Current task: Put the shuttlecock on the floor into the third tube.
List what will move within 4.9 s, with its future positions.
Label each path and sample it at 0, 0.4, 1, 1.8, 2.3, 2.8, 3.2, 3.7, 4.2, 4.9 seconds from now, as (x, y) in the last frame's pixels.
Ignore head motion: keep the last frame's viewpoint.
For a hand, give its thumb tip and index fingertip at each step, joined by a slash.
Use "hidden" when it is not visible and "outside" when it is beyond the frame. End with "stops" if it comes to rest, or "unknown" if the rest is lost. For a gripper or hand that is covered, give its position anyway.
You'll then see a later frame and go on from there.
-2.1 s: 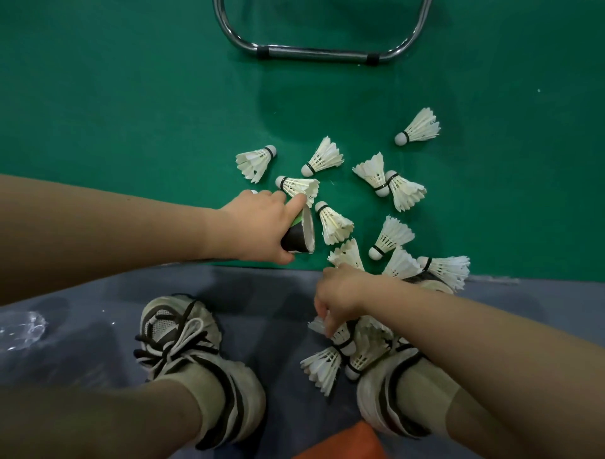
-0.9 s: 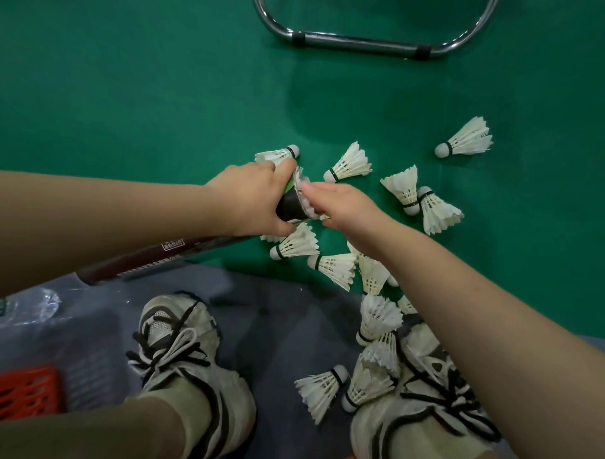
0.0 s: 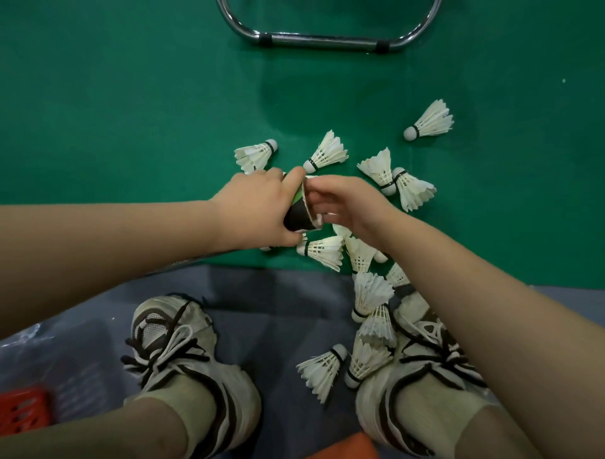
green and black shuttlecock tube: (194, 244) (321, 242) (332, 239) (256, 261) (359, 231) (362, 235) (267, 252) (271, 255) (256, 251) (260, 252)
white feather shuttlecock: (371, 295) (370, 306) (378, 230) hidden hidden hidden hidden hidden hidden hidden
white feather shuttlecock: (381, 255) (381, 255) (381, 255) (381, 255) (381, 255) (417, 230) (405, 199) hidden hidden hidden
left hand: (305, 229)/(299, 175) (326, 256)/(328, 197) (333, 255)/(331, 200) (364, 245)/(355, 193) (359, 250)/(357, 194) (363, 252)/(359, 202) (357, 241)/(348, 195) (366, 243)/(361, 196) (347, 238)/(340, 189) (346, 235)/(335, 190)
right hand: (299, 191)/(299, 199) (349, 285)/(370, 282) (390, 215)/(387, 220) (387, 252)/(363, 247) (419, 215)/(398, 211) (422, 219)/(418, 224) (393, 191)/(398, 196) (358, 197)/(343, 218) (370, 224)/(364, 213) (396, 198)/(392, 188)

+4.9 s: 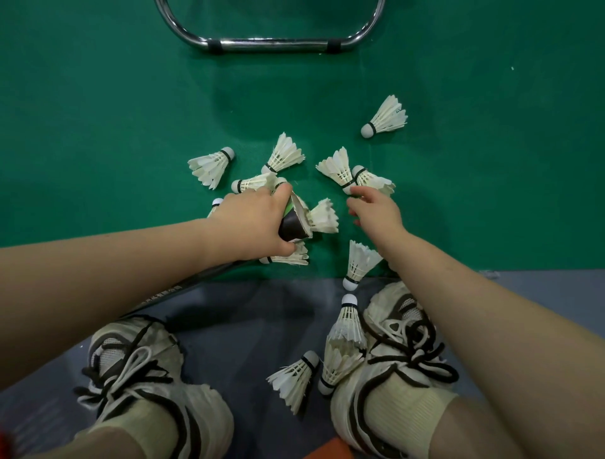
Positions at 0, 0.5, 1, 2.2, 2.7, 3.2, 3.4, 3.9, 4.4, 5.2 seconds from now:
green and black shuttlecock tube: (208, 267) (225, 269) (233, 266) (278, 276) (261, 265) (242, 266) (230, 272) (315, 271) (310, 269) (308, 248)
white feather shuttlecock: (360, 263) (359, 248) (344, 214) hidden hidden hidden hidden hidden hidden hidden
white feather shuttlecock: (411, 276) (411, 276) (411, 276) (422, 269) (404, 208) (350, 217) (340, 232) hidden hidden hidden
white feather shuttlecock: (347, 321) (347, 321) (347, 321) (347, 321) (347, 321) (347, 321) (347, 321) (347, 321) (339, 336) (365, 244)
left hand: (298, 240)/(284, 195) (315, 247)/(304, 196) (327, 246)/(314, 199) (375, 261)/(365, 209) (358, 247)/(347, 195) (338, 243)/(323, 198) (326, 250)/(312, 205) (315, 281)/(314, 232) (311, 288)/(307, 234) (308, 266)/(299, 217)
right hand: (350, 198)/(347, 188) (363, 231)/(362, 235) (332, 199)/(335, 211) (424, 258)/(440, 269) (415, 194)/(417, 187) (347, 219)/(336, 214) (347, 240)/(315, 227) (303, 275)/(304, 269) (335, 359)/(331, 295) (388, 251)/(379, 249)

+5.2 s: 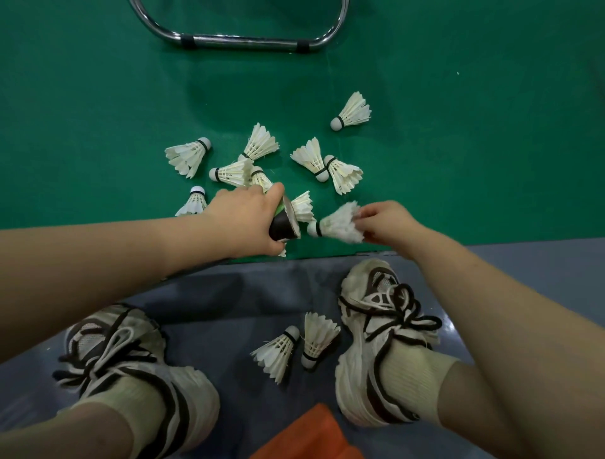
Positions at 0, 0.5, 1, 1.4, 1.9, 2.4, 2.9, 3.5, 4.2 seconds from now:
green and black shuttlecock tube: (284, 222) (291, 223) (293, 239) (295, 242) (285, 233) (283, 222) (282, 220) (278, 219) (267, 206)
white feather shuttlecock: (336, 223) (302, 213) hidden hidden hidden hidden hidden hidden hidden
white feather shuttlecock: (318, 338) (318, 338) (318, 338) (318, 338) (313, 345) (321, 224) (311, 242) (320, 237) (320, 237)
white feather shuttlecock: (276, 353) (276, 353) (276, 353) (276, 353) (276, 353) (276, 353) (276, 353) (237, 333) (298, 236)
left hand: (284, 239)/(275, 194) (292, 237)/(283, 190) (299, 251)/(292, 209) (294, 256)/(291, 212) (284, 248)/(279, 201) (282, 240)/(272, 196) (281, 238)/(270, 194) (278, 237)/(267, 191) (269, 223)/(257, 173)
right hand: (356, 225)/(348, 224) (312, 210)/(314, 196) (303, 255)/(303, 242) (284, 247)/(293, 245) (306, 326)/(303, 302) (340, 211)/(334, 200) (311, 248)/(310, 224) (239, 330)/(228, 321) (315, 216)/(314, 219)

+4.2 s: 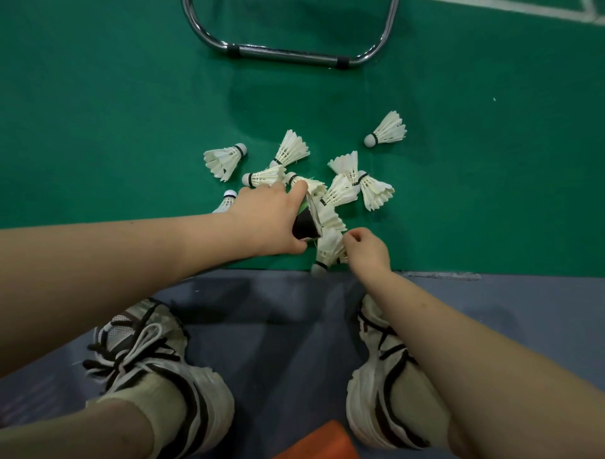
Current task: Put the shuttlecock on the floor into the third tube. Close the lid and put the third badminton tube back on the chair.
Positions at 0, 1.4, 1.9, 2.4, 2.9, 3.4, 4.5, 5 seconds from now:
green and black shuttlecock tube: (306, 221) outside outside outside outside outside outside outside
left hand: (308, 237)/(300, 187) outside outside outside outside outside outside outside
right hand: (348, 233)/(346, 235) outside outside outside outside outside outside outside

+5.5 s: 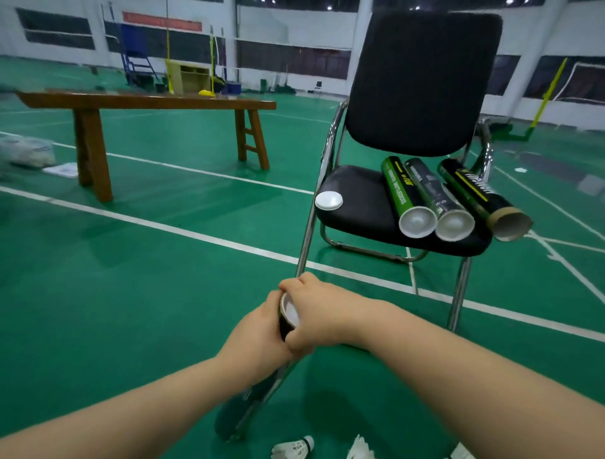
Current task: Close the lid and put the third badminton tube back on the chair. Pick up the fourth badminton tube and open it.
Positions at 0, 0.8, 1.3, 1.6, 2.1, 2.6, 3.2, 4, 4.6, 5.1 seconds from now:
green and black shuttlecock tube: (260, 383) (401, 152) (490, 170) (485, 183) (472, 193) (467, 196) (467, 196) (467, 196) hidden hidden
black tube with brown cardboard rim: (477, 196) (477, 196) (477, 196) (477, 196) (477, 196) (485, 195) (451, 165) (247, 362) (193, 440) (203, 444)
green and black tube with yellow markings: (405, 194) (413, 185) (418, 178) (411, 188) (406, 185) (406, 183) (413, 191) (430, 211) hidden hidden
grey and green shuttlecock tube: (436, 196) (441, 199) (444, 202) (439, 196) (434, 190) (436, 196) (472, 214) (461, 216) hidden hidden
white plastic lid: (289, 310) (504, 174) (524, 188) (504, 209) (486, 225) (487, 224) (487, 224) (487, 224) hidden hidden
white feather shuttlecock: (292, 449) (292, 449) (292, 449) (292, 449) (292, 449) (292, 449) (292, 449) (292, 449) (288, 457) (313, 381)
left hand: (307, 337)/(294, 295) (462, 207)/(476, 151) (464, 228)/(475, 175) (468, 234)/(468, 196) (465, 235)/(469, 191) (452, 238)/(450, 193) (494, 254)/(503, 169) (298, 395)/(322, 305) (259, 412)/(259, 356) (269, 421)/(270, 363)
right hand: (295, 340)/(283, 294) (454, 202)/(489, 143) (505, 200)/(524, 170) (494, 220)/(504, 192) (478, 235)/(479, 201) (506, 226)/(512, 208) (524, 230)/(539, 200) (294, 388)/(309, 325) (308, 458)/(283, 444) (318, 385)/(321, 389)

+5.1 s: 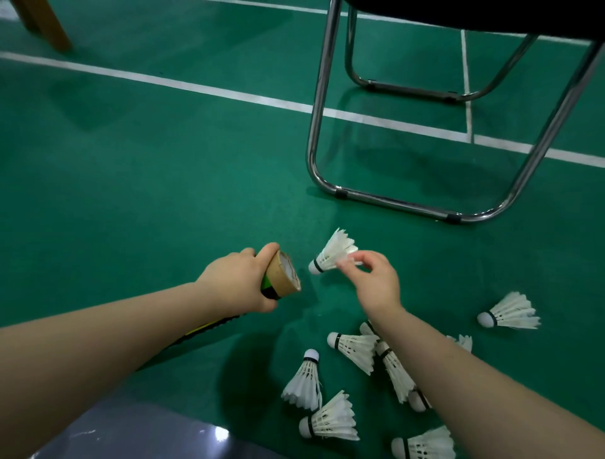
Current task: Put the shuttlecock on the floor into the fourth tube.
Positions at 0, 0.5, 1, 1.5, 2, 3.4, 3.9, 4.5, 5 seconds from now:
black tube with brown cardboard rim: (217, 310) (235, 324) (273, 331) (267, 337) (283, 317) (357, 323) (309, 311) (222, 336) (190, 364)
white feather shuttlecock: (387, 316) (387, 316) (381, 319) (384, 279) hidden hidden hidden hidden hidden
white feather shuttlecock: (510, 312) (510, 312) (510, 312) (510, 312) (510, 312) (432, 289) hidden hidden hidden
white feather shuttlecock: (354, 348) (354, 348) (354, 348) (354, 348) (354, 348) (354, 348) (354, 348) (347, 328) (304, 309)
left hand: (281, 293)/(278, 234) (302, 308)/(309, 243) (334, 316)/(340, 253) (337, 314)/(336, 252) (373, 333)/(389, 274) (411, 314)/(415, 258) (385, 323)/(401, 267) (310, 343)/(322, 285) (271, 347)/(279, 286)
right hand: (338, 257)/(342, 261) (288, 283)/(281, 288) (392, 308)/(405, 293) (412, 275)/(409, 284) (354, 326)/(340, 315) (442, 276)/(426, 287) (370, 298)/(365, 298) (370, 331)/(359, 316) (320, 310)/(315, 301)

